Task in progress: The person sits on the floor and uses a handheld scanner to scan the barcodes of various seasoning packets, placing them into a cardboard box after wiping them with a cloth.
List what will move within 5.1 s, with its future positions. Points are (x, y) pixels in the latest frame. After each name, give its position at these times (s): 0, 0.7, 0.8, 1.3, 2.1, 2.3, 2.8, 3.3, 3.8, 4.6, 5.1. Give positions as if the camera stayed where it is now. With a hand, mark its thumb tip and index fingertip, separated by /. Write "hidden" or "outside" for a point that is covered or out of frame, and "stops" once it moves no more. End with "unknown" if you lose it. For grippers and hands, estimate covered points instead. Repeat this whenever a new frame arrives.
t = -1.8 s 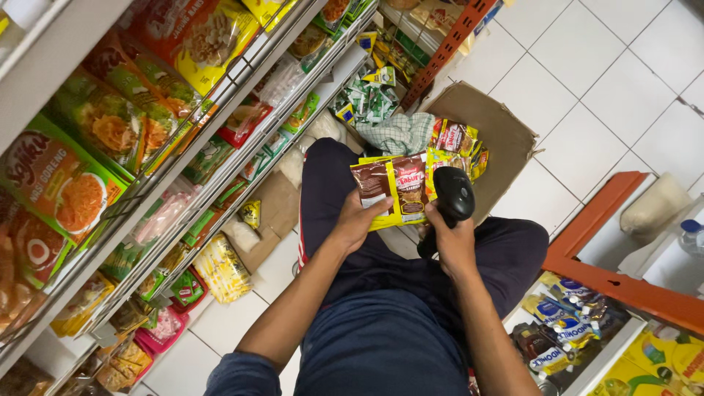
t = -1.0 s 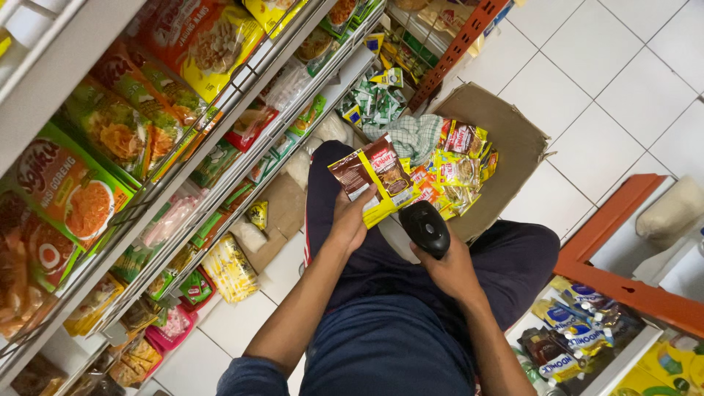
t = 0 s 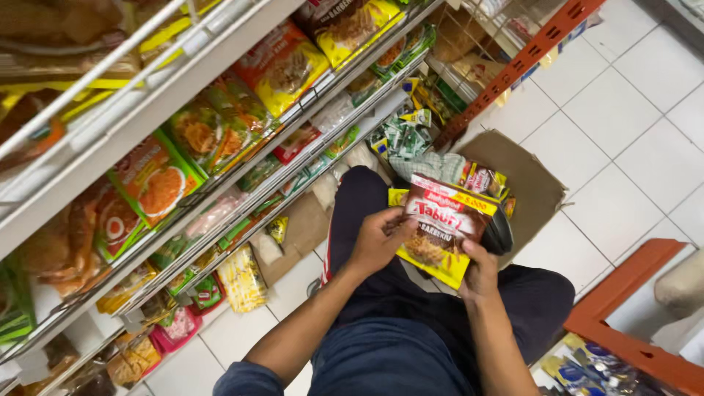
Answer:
black handheld barcode scanner: (495, 233) (454, 152) (461, 145) (464, 83) (475, 65) (479, 55) (476, 53) (436, 57) (465, 215) (440, 235) (459, 245)
brown and yellow Taburi packet: (442, 230) (377, 135) (382, 126) (371, 69) (379, 51) (381, 45) (381, 41) (372, 25) stops
brown and yellow Taburi packet: hidden (415, 242) (415, 242) (415, 242) (415, 242) (415, 242) (415, 242) (415, 242) (430, 213) (416, 219) (424, 230)
left hand: (414, 223)/(413, 205) (345, 149)/(347, 140) (349, 144)/(344, 133) (344, 128)/(324, 109) (378, 121)/(378, 101) (377, 111)/(373, 93) (376, 100)/(375, 86) (367, 87)/(364, 68) (426, 229)/(425, 209) (422, 229)/(420, 223) (420, 221)/(403, 210)
right hand: (462, 243)/(463, 214) (413, 172)/(434, 148) (413, 158)/(433, 139) (419, 92)/(442, 77) (434, 58)/(448, 57) (438, 52)/(452, 52) (432, 53)/(457, 42) (404, 72)/(409, 69) (448, 215)/(449, 212) (431, 234)/(426, 238) (455, 245)/(446, 239)

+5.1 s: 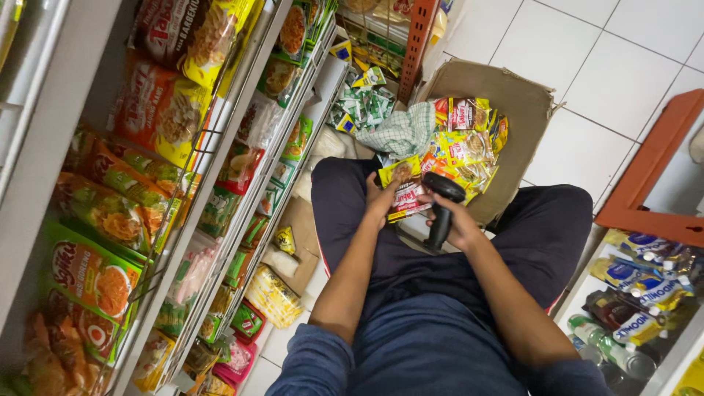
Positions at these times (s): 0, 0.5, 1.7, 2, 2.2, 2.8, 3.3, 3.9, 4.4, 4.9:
black handheld barcode scanner: (442, 192) (453, 181) (475, 184) (422, 209) (434, 190) (435, 195) (489, 185) (430, 199) (440, 181) (426, 149)
brown and yellow Taburi packet: (405, 188) (380, 181) (363, 166) (385, 192) (384, 189) (387, 192) (376, 212) (385, 222) (361, 215) (362, 196)
green and white checked cloth: (403, 131) (403, 131) (449, 155) (416, 178) (408, 183) (410, 193) (441, 204) (402, 229) (410, 206) (397, 151)
left hand: (397, 181)/(378, 175) (379, 179)/(376, 170) (344, 164)/(358, 156) (390, 193)/(400, 186) (386, 202)/(391, 183) (391, 205)/(393, 183) (352, 196)/(366, 189) (380, 207)/(389, 212) (350, 213)/(363, 206) (340, 198)/(355, 189)
right hand: (437, 195)/(428, 191) (441, 185)/(435, 182) (454, 197)/(461, 181) (415, 221)/(428, 190) (413, 205)/(423, 192) (413, 207)/(420, 196) (463, 201)/(466, 182) (415, 220)/(417, 202) (425, 196)/(431, 187) (411, 160)/(412, 160)

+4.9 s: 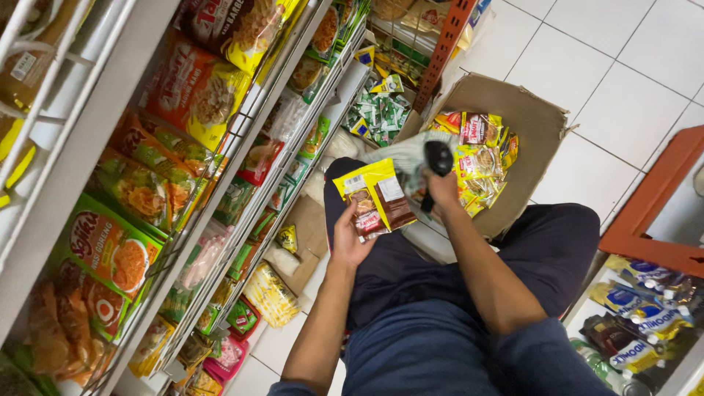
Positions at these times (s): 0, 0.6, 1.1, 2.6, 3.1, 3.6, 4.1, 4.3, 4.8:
black handheld barcode scanner: (438, 161) (438, 187) (456, 196) (456, 185) (440, 182) (434, 148) (394, 55) (386, 21) (348, 28)
brown and yellow Taburi packet: (375, 199) (387, 201) (409, 219) (390, 201) (389, 200) (353, 160) (289, 78) (274, 56) (251, 22)
left hand: (353, 200)/(368, 193) (374, 203)/(379, 194) (396, 213)/(402, 208) (372, 208)/(374, 193) (363, 227)/(367, 212) (338, 195)/(310, 175) (288, 147)/(261, 129) (286, 143)/(271, 129) (272, 113)/(258, 95)
right hand: (422, 170)/(424, 170) (425, 194)/(424, 191) (433, 209)/(443, 198) (425, 212)/(435, 189) (412, 200)/(421, 179) (397, 170)/(414, 143) (348, 87)/(366, 39) (338, 56)/(362, 5) (318, 61)/(328, 41)

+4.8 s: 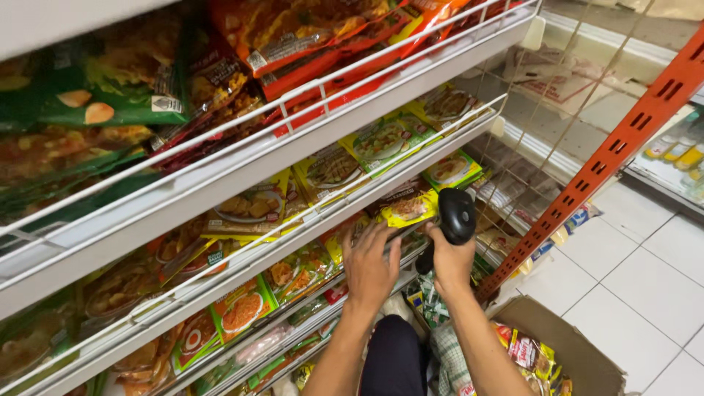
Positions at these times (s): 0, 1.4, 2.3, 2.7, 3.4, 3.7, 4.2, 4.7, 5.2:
black handheld barcode scanner: (454, 217) (525, 376) (506, 332) (507, 334) (533, 359) outside outside outside outside
brown and yellow Taburi packet: (529, 353) (529, 353) (529, 353) (510, 339) (498, 348) (495, 377) outside outside outside
left hand: (398, 242)/(394, 229) (493, 376)/(490, 368) (499, 355)/(495, 350) (501, 355)/(497, 353) (468, 366)/(472, 363) (465, 393)/(469, 383) outside outside outside
right hand: (429, 226)/(438, 219) (522, 394)/(531, 385) (505, 344)/(510, 338) (507, 349)/(512, 342) (521, 362)/(525, 361) outside outside outside outside

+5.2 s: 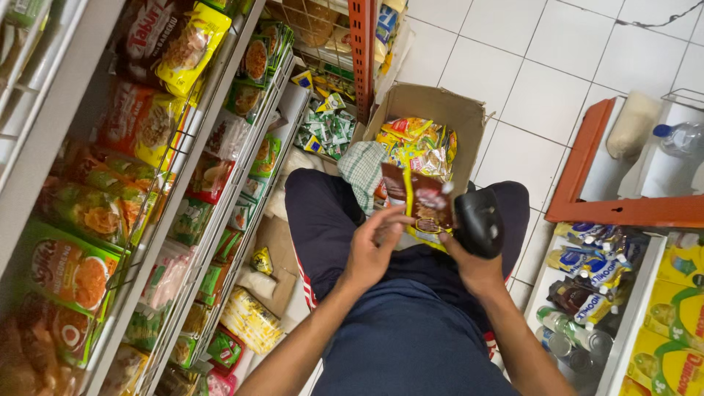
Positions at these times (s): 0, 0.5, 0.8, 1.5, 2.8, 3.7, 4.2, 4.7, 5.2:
black handheld barcode scanner: (477, 223) (472, 213) (467, 208) (415, 238) (375, 163) (292, 29) (243, 21) (295, 53) (427, 179)
brown and yellow Taburi packet: (417, 205) (409, 214) (404, 218) (346, 185) (325, 169) (209, 66) (188, 54) (172, 39) (172, 39)
left hand: (402, 228)/(404, 207) (405, 241)/(403, 211) (406, 250)/(399, 211) (361, 220)/(343, 187) (312, 224)/(296, 202) (212, 123)/(195, 116) (187, 108)/(166, 89) (251, 123)/(236, 106) (383, 203)/(382, 185)
right hand: (439, 239)/(447, 227) (433, 236)/(450, 220) (432, 231)/(446, 215) (402, 263)/(405, 260) (363, 189)/(337, 167) (263, 62)/(270, 41) (226, 58)/(229, 38) (272, 77)/(279, 50) (412, 180)/(413, 179)

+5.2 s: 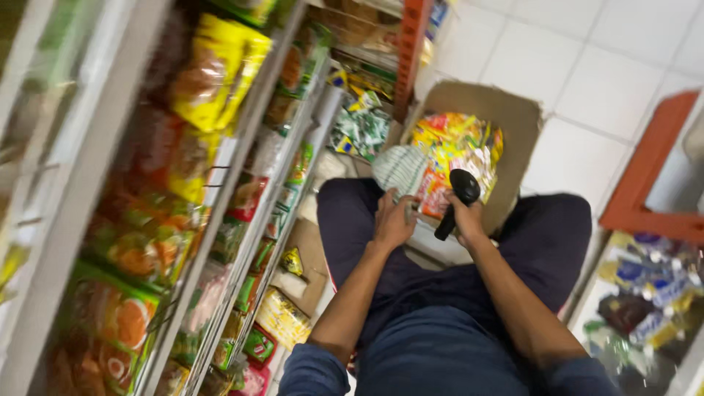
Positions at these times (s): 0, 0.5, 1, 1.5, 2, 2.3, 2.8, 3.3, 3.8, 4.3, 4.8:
black handheld barcode scanner: (462, 190) (447, 219) (467, 208) (471, 203) (466, 201) (472, 201) (489, 208) (453, 205) (414, 202) (390, 179) (457, 192)
orange and yellow Taburi packet: (436, 198) (436, 198) (436, 198) (438, 204) (439, 198) (444, 183) (445, 194) (405, 210) (367, 192) (360, 192) (377, 191)
green and white checked cloth: (399, 169) (399, 169) (399, 169) (399, 169) (399, 169) (399, 169) (399, 169) (399, 169) (399, 169) (390, 166) (418, 180)
left hand: (414, 218)/(415, 199) (410, 223)/(406, 207) (426, 204)/(428, 199) (427, 198)/(417, 191) (427, 198)/(423, 197) (433, 189)/(432, 185) (422, 188)/(421, 191) (369, 203)/(381, 195) (370, 199)/(367, 188) (365, 200)/(361, 188) (378, 198)/(369, 184)
right hand: (446, 192)/(446, 190) (439, 220)/(437, 220) (453, 212)/(452, 211) (459, 202)/(458, 204) (453, 199)/(452, 201) (457, 200)/(459, 200) (472, 206)/(474, 205) (431, 221)/(440, 208) (397, 209)/(403, 204) (383, 193)/(386, 194) (435, 199)/(444, 187)

